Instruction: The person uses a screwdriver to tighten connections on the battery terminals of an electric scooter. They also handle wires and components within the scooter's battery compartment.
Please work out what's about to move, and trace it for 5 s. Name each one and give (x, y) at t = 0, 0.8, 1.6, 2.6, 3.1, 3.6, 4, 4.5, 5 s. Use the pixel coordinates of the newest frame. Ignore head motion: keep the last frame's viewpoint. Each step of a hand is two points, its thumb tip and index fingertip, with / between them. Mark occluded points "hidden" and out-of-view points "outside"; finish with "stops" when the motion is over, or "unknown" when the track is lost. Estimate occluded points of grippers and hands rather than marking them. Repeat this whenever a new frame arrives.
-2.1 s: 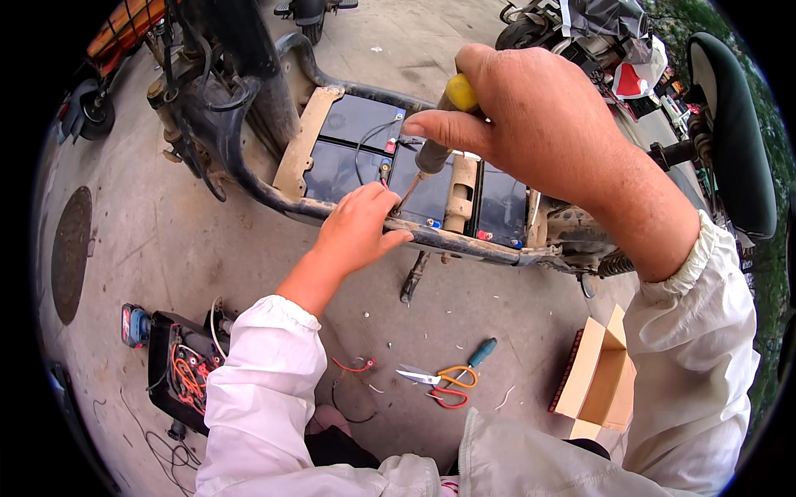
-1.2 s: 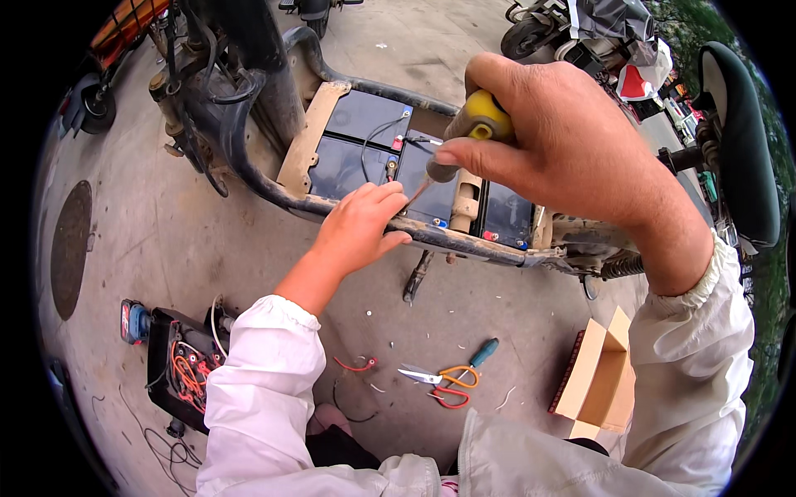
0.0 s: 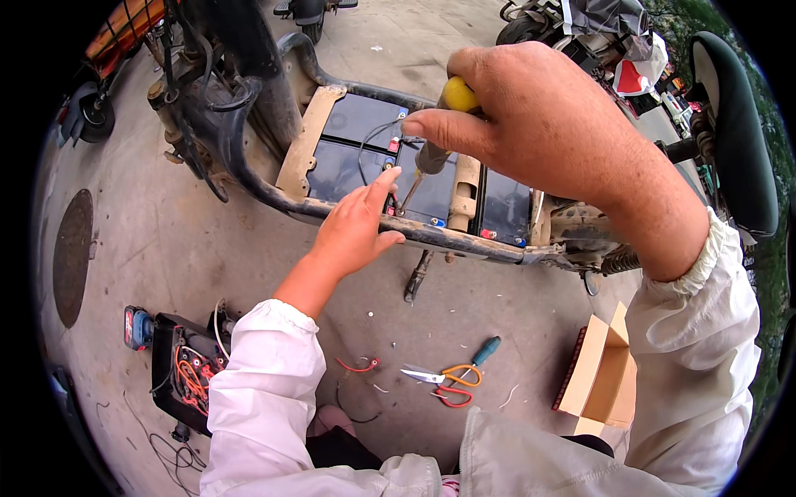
yellow and grey screwdriver: (437, 147) (449, 147) (456, 148) (415, 143) (432, 141) (424, 178) (425, 149) (399, 119) (426, 150)
left hand: (398, 237)/(397, 170) (393, 240)/(397, 205) (396, 239)/(392, 208) stops
right hand: (434, 125)/(476, 92) (446, 127)/(488, 94) (445, 104)/(511, 120) (417, 154)/(435, 109) (414, 131)/(433, 107) (449, 195)/(426, 145) (414, 171)/(452, 124) (395, 161)/(429, 130) (557, 230)/(562, 232)

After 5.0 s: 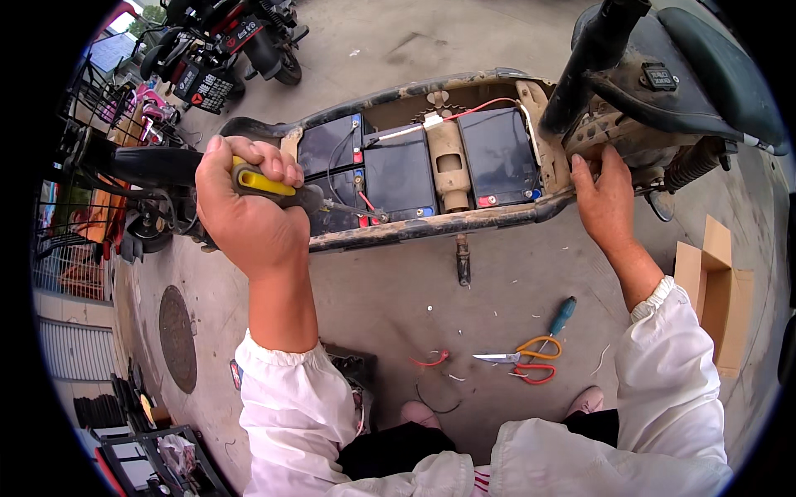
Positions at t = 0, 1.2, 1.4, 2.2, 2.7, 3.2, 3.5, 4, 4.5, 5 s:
yellow and grey screwdriver: (289, 194) (290, 212) (300, 213) (502, 153) (711, 217) (646, 224) (585, 251) (567, 256) stops
left hand: (211, 145)/(250, 159) (207, 172)/(242, 199) (214, 167)/(247, 205) outside/(441, 27) (407, 214)/(391, 214) (400, 209)/(377, 212) (403, 206)/(385, 211) (403, 210)/(383, 210) (400, 208)/(380, 210) (402, 214)/(381, 212)
right hand: (576, 160)/(588, 160) (553, 167)/(564, 176) (555, 168)/(566, 177) (536, 243)/(527, 152) (695, 224)/(675, 199) (635, 229)/(616, 213) (566, 262)/(566, 246) (554, 263)/(558, 253) stops

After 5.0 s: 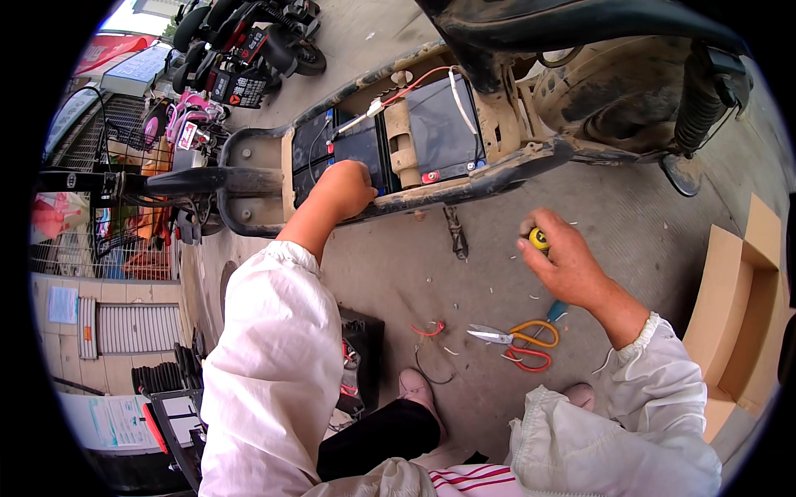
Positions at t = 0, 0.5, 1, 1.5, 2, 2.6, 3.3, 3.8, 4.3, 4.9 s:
yellow and grey screwdriver: (537, 239) (537, 238) (541, 236) (546, 233) (544, 234) (543, 234) (545, 234) (549, 232) stops
right hand: (523, 246)/(531, 235) (522, 247)/(531, 233) (526, 244)/(534, 229) (530, 243)/(539, 228) (528, 243)/(538, 228) (528, 241)/(536, 226) (529, 241)/(538, 228) (533, 238)/(542, 226) (543, 236)/(549, 225) (543, 236)/(549, 224)

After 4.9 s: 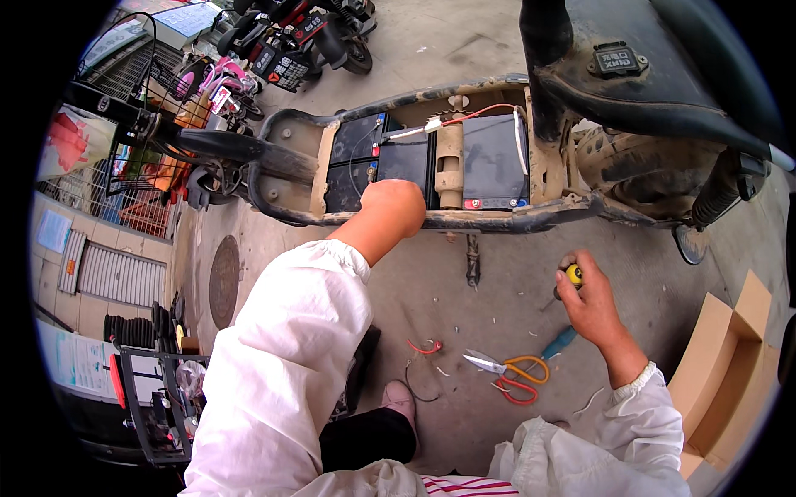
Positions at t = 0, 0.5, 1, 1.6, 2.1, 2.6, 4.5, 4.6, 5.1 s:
yellow and grey screwdriver: (570, 278) (569, 276) (569, 275) (568, 274) (569, 275) (574, 275) (572, 277) (567, 286) (501, 202)
left hand: (404, 213)/(402, 210) (417, 197)/(395, 205) (409, 203)/(393, 209) (409, 204)/(392, 208) (406, 204)/(393, 204) (421, 176)/(408, 172) (471, 204)/(469, 198) (466, 208)/(468, 202) (412, 205)/(419, 196)
right hand: (559, 279)/(566, 269) (556, 278)/(566, 269) (554, 278)/(564, 269) (554, 278)/(563, 269) (554, 278)/(564, 268) (562, 276)/(570, 266) (560, 277)/(577, 265) (554, 287)/(572, 275) (522, 190)/(544, 147)

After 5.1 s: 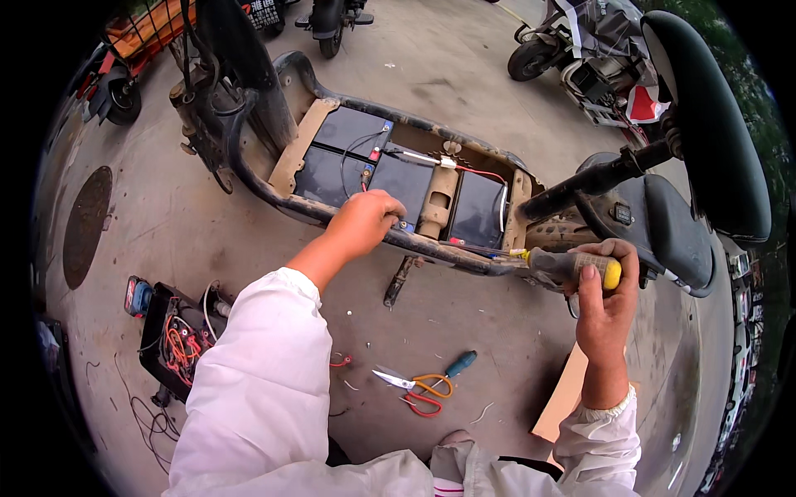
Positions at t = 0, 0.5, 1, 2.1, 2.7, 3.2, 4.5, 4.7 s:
yellow and grey screwdriver: (560, 263) (499, 210) (478, 198) (559, 283) (518, 403) (522, 402) (509, 401) (503, 402)
left hand: (393, 220)/(401, 214) (405, 224)/(415, 221) (402, 221)/(414, 219) (399, 218)/(406, 215) (413, 227)/(408, 225) (407, 224)/(400, 226) (351, 341)/(353, 334) (362, 348)/(368, 344)
right hand: (583, 264)/(599, 248) (516, 205)/(532, 188) (496, 196)/(506, 165) (590, 281)/(607, 259) (548, 407)/(558, 393) (551, 403)/(560, 390) (534, 404)/(546, 389) (527, 405)/(538, 389)

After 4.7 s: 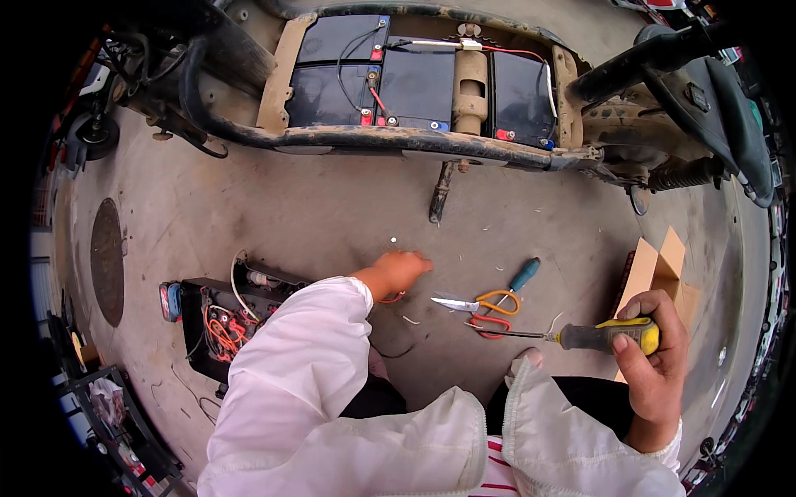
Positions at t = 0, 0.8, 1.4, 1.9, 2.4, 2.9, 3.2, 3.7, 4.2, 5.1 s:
yellow and grey screwdriver: (592, 337) (628, 281) (620, 278) (616, 272) (630, 269) (629, 277) (638, 283) (659, 309) (661, 278) (624, 100)
black wire with ring terminals: (386, 355) (386, 355) (386, 355) (386, 355) (386, 355) (386, 355) (371, 326) (390, 305) (431, 287) (349, 74)
small silver terminal screw: (425, 267) (441, 216) (436, 208) (426, 194) (411, 260) (428, 271) hidden hidden hidden hidden
left hand: (414, 276)/(420, 270) (428, 215)/(441, 210) (421, 207)/(433, 200) (412, 194)/(425, 186) (409, 264)/(410, 258) (387, 301)/(386, 298) (402, 364)/(397, 356) (407, 342)/(407, 335) (366, 212)/(376, 201) (403, 176)/(414, 181)
right hand: (620, 340)/(630, 319) (667, 293)/(662, 275) (667, 287)/(657, 269) (666, 270)/(638, 267) (677, 277)/(659, 262) (678, 287)/(661, 264) (684, 297)/(670, 269) (702, 326)/(692, 300) (702, 290)/(693, 263) (672, 78)/(669, 60)

